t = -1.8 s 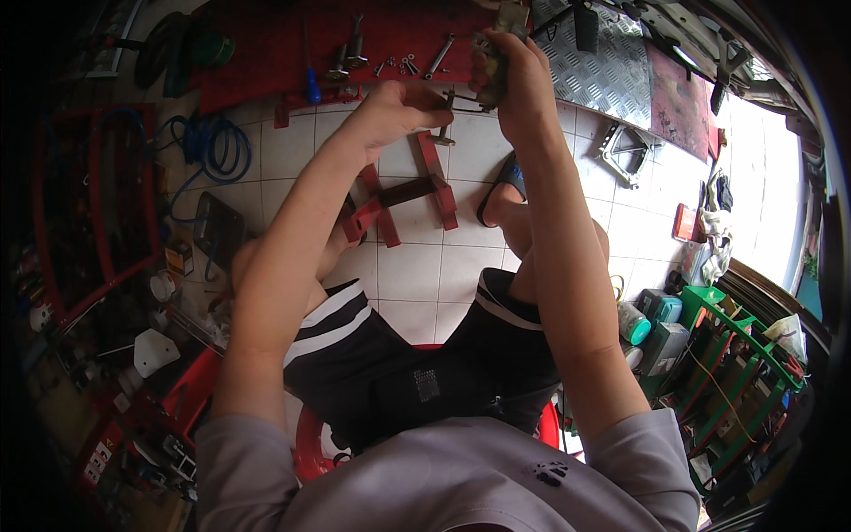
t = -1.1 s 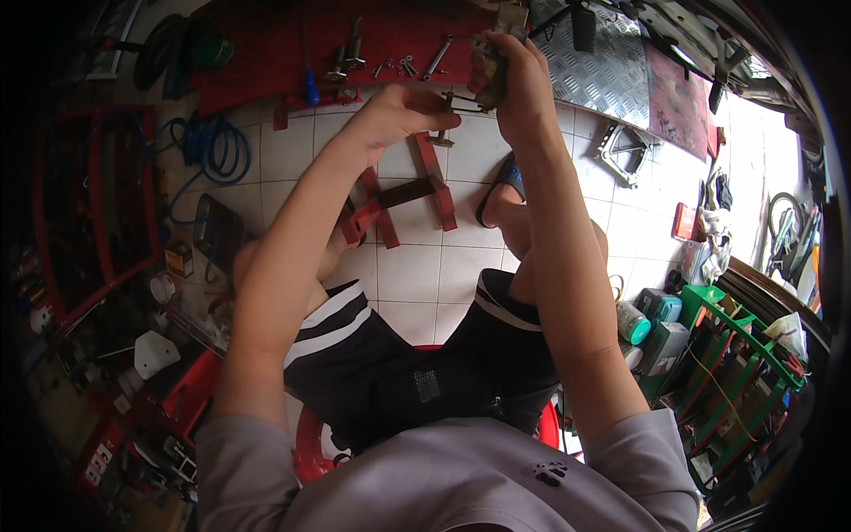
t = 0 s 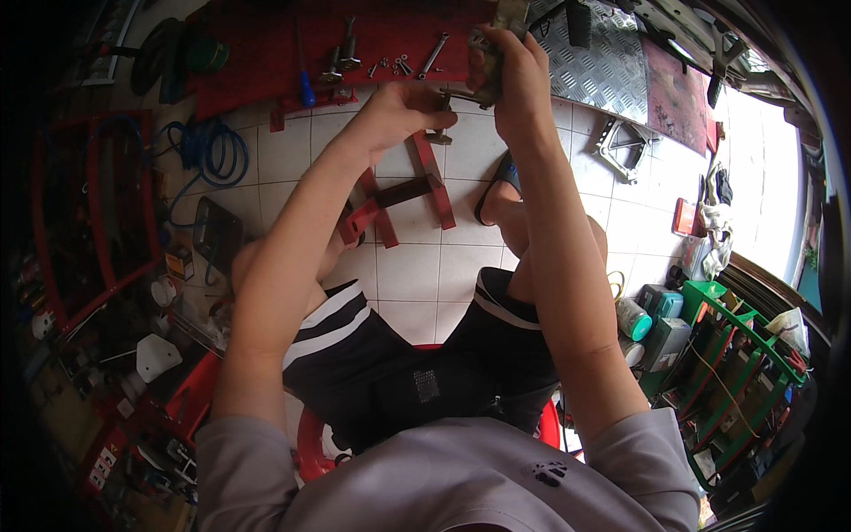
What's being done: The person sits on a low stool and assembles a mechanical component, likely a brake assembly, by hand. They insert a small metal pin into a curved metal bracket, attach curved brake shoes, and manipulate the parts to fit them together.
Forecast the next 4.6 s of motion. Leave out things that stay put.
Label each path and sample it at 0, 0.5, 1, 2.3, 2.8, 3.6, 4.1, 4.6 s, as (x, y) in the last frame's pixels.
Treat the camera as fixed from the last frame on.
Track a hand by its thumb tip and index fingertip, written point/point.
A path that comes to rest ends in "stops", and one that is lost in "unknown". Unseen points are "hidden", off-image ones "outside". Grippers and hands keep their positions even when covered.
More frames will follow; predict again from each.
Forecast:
flat metal bracket assembly: (495, 57) (495, 57) (496, 58) (533, 63) (592, 102) (624, 106) (549, 75) (451, 72)
small T-shaped metal pin: (441, 118) (444, 119) (446, 119) (432, 129) (429, 115) (499, 78) hidden hidden
long curved metal arm: hidden hidden hidden hidden (564, 94) (595, 70) hidden hidden
left hand: (453, 118)/(452, 112) (455, 118)/(453, 111) (453, 116)/(451, 107) (436, 127)/(438, 122) (430, 110)/(428, 104) (487, 76)/(484, 75) (480, 82)/(484, 72) (433, 80)/(439, 61)
right hand: (487, 30)/(484, 33) (490, 30)/(483, 29) (492, 29)/(486, 27) (539, 25)/(525, 31) (584, 75)/(576, 96) (643, 79)/(605, 90) (575, 48)/(535, 50) (471, 38)/(441, 60)

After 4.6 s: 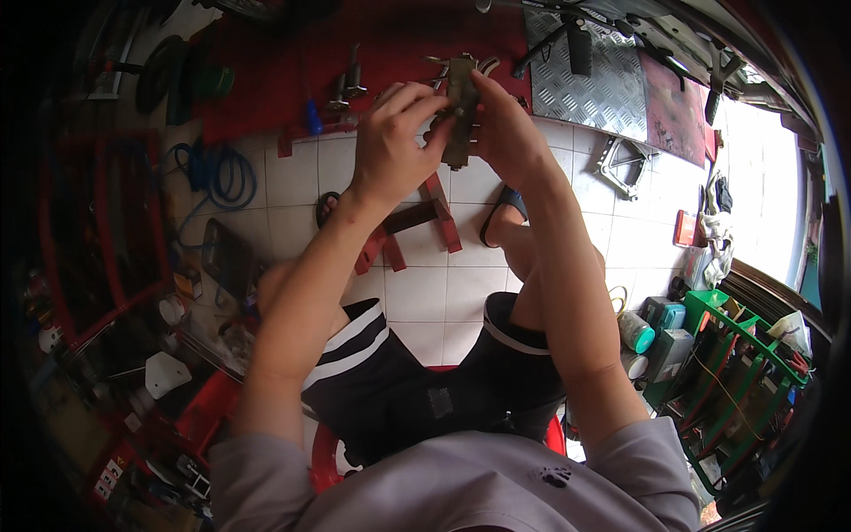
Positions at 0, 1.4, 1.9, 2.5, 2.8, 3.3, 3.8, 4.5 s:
flat metal bracket assembly: (459, 110) (441, 98) (445, 94) (446, 89) (436, 94) (449, 96) (453, 98) (476, 112)
left hand: (441, 119)/(447, 101) (413, 89)/(425, 85) (427, 85)/(432, 60) (417, 83)/(424, 65) (423, 96)/(434, 81) (426, 85)/(442, 83) (439, 93)/(452, 76) (401, 88)/(416, 92)
right hand: (477, 76)/(448, 97) (437, 123)/(456, 81) (444, 109)/(459, 97) (457, 92)/(448, 91) (458, 103)/(458, 93) (458, 107)/(468, 79) (465, 106)/(465, 75) (468, 99)/(469, 99)

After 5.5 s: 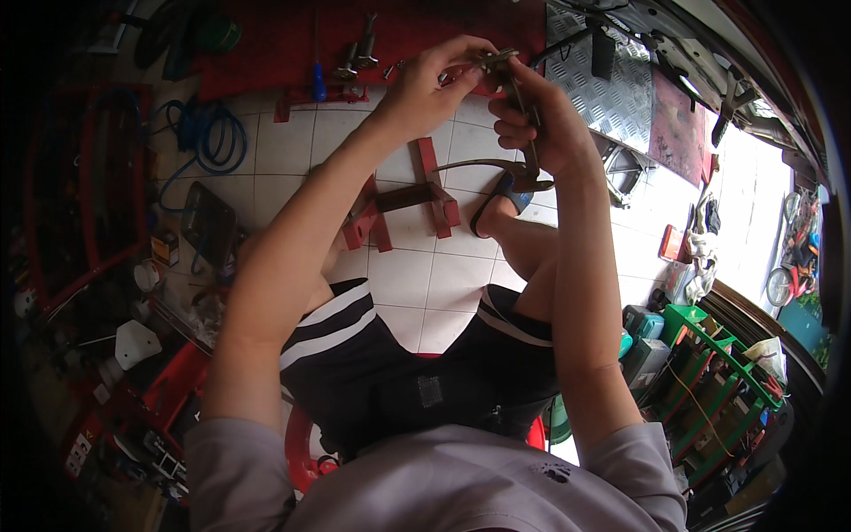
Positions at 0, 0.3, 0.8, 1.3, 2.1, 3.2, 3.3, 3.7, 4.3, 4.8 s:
flat metal bracket assembly: (523, 117) (514, 115) (503, 123) (483, 115) (486, 117) (493, 116) stops
left hand: (482, 75)/(494, 50) (472, 74)/(489, 51) (466, 65)/(475, 49) (474, 63)/(470, 66) (470, 62)/(477, 68) (456, 53)/(469, 61) (451, 50)/(470, 57) (474, 57)/(478, 63) (471, 60)/(470, 67) (473, 58)/(477, 65)
right hand: (513, 60)/(495, 86) (497, 67)/(490, 83) (482, 72)/(485, 54) (490, 66)/(481, 59) (495, 66)/(486, 56) (503, 64)/(490, 56) stops

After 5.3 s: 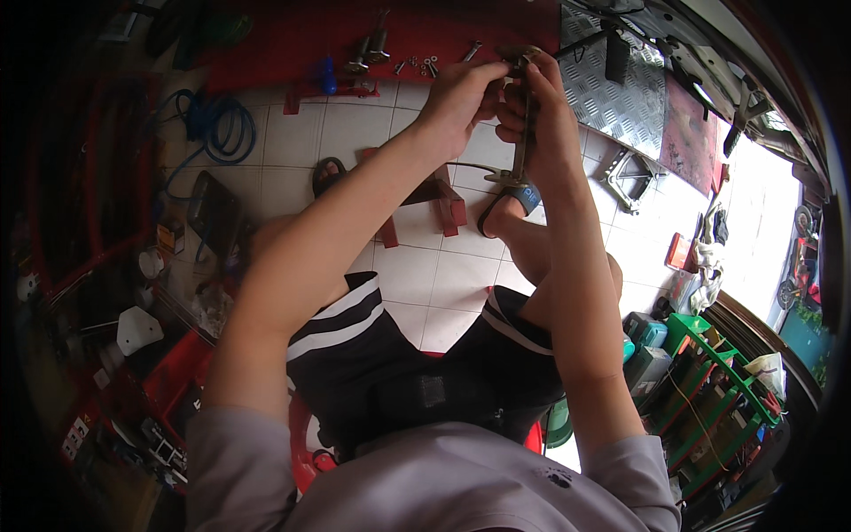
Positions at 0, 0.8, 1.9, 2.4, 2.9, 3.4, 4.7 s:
flat metal bracket assembly: (524, 120) (537, 123) (531, 124) (559, 113) (580, 115) (584, 127) (543, 122)
long curved metal arm: hidden hidden hidden (540, 76) (574, 75) (575, 76) (492, 95)
left hand: (504, 65)/(512, 72) (518, 71)/(525, 79) (519, 70)/(522, 81) (470, 55)/(492, 68) (439, 95)/(446, 91) (480, 74)/(479, 78) (488, 72)/(495, 67)
right hand: (530, 69)/(517, 55) (542, 76)/(531, 62) (539, 73)/(526, 59) (568, 69)/(559, 57) (590, 67)/(582, 56) (596, 63)/(584, 57) (514, 85)/(508, 61)

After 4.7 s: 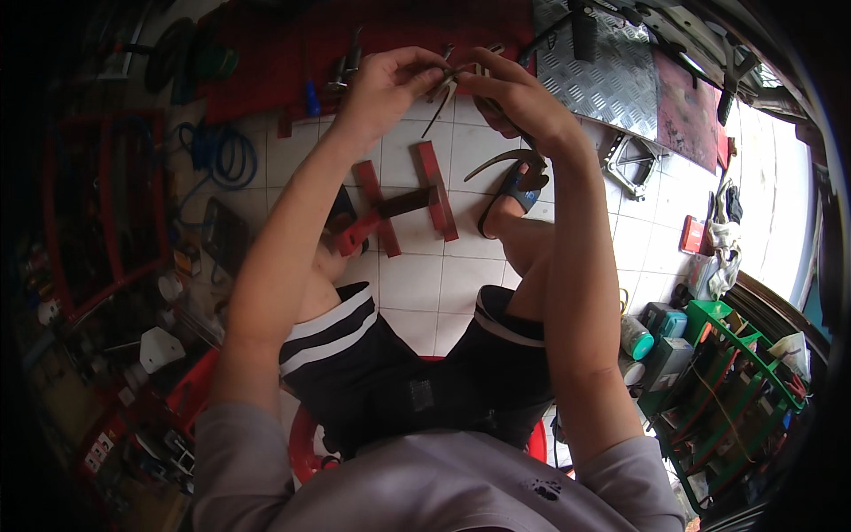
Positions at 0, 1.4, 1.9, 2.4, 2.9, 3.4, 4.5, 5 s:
flat metal bracket assembly: (503, 113) (621, 148) (645, 166) (650, 169) (649, 164) (644, 160) (638, 153) (608, 129)
long curved metal arm: (445, 96) (591, 92) (626, 111) (636, 115) (638, 111) (630, 106) (611, 99) (549, 58)
left hand: (439, 74)/(448, 67) (457, 83)/(450, 79) (457, 85)/(448, 78) (547, 95)/(541, 85) (517, 83)/(516, 78) (452, 67)/(454, 62) (547, 67)/(552, 62) (531, 67)/(524, 70)
right hand: (462, 82)/(460, 59) (604, 86)/(589, 77) (641, 106)/(629, 95) (649, 104)/(636, 92) (652, 99)/(636, 92) (643, 91)/(627, 88) (624, 88)/(609, 77) (592, 65)/(574, 59)

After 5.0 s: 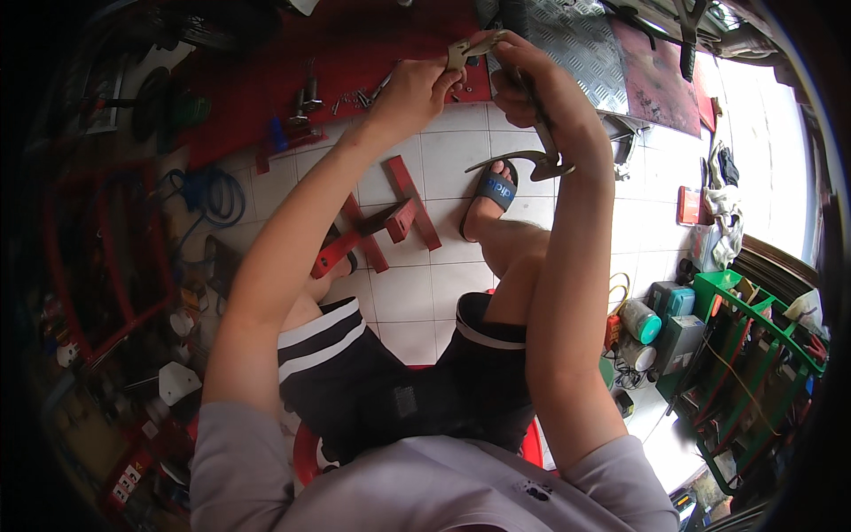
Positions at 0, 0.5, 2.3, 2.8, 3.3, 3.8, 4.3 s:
flat metal bracket assembly: (537, 113) (560, 106) (478, 64) (383, 80) (403, 101) (409, 112) (413, 113)
long curved metal arm: (456, 57) (399, 118) hidden hidden (416, 71) stops
left hand: (457, 69)/(455, 72) (418, 100)/(415, 109) (450, 152)/(445, 135) (352, 123)/(347, 113) (395, 138)/(405, 133) (416, 144)/(415, 137) (409, 148)/(421, 140)
right hand: (503, 51)/(485, 50) (544, 43)/(533, 46) (497, 23)/(469, 34) (409, 36)/(388, 42) (377, 54)/(376, 67) (376, 69)/(375, 79) (381, 74)/(380, 82)

